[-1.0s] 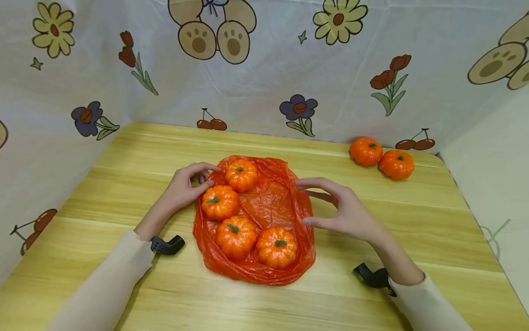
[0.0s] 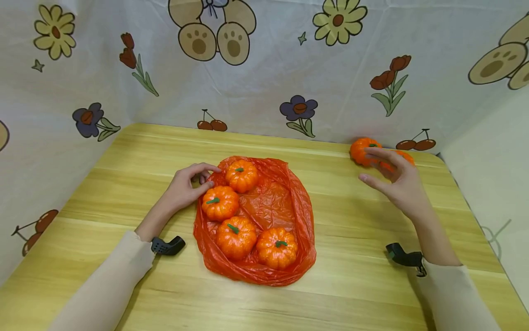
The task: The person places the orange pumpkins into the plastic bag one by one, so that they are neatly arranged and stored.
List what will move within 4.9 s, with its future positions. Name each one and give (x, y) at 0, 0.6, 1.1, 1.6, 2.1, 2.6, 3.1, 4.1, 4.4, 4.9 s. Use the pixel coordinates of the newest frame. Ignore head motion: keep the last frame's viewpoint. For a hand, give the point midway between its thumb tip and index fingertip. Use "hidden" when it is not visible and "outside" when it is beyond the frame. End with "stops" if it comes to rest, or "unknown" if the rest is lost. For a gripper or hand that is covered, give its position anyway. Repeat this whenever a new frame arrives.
small orange pumpkin: (398, 162) (398, 162) (398, 162) (396, 165) (391, 168) (399, 162) (401, 153) (341, 160) (320, 166) (291, 177)
right hand: (370, 164) (415, 154) (411, 155) (401, 158) (394, 163) (402, 158) (404, 150) (341, 159) (319, 164) (288, 177)

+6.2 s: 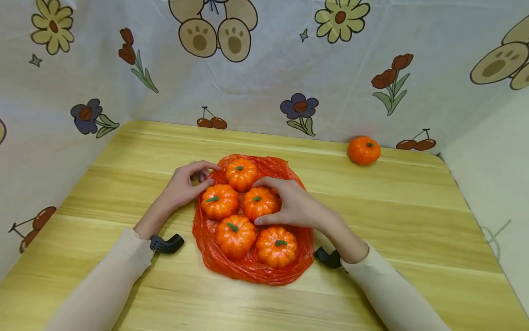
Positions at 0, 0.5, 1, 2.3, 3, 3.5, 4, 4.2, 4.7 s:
right hand: (257, 206) (256, 207) (258, 203) (311, 156) (354, 136) (382, 136) (384, 143) (380, 146) (367, 153)

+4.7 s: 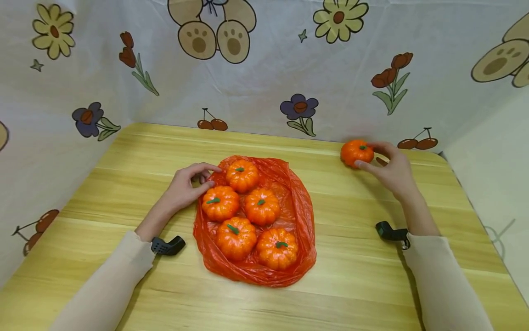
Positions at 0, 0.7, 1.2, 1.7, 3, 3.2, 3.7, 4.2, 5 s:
small orange pumpkin: (357, 154) (332, 166) (327, 169) (321, 168) (288, 189) (290, 188) (291, 188) (287, 190) (285, 188)
right hand: (368, 153) (340, 163) (331, 166) (326, 166) (294, 186) (295, 185) (295, 187) (290, 190) (287, 189)

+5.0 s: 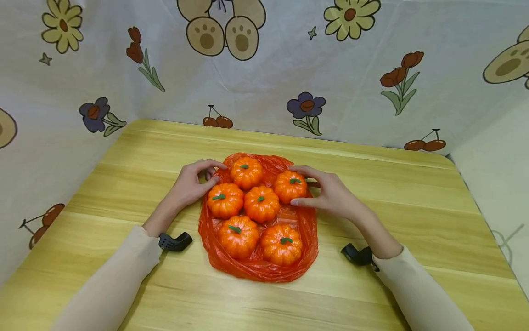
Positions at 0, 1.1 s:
right hand: (293, 188) (318, 189)

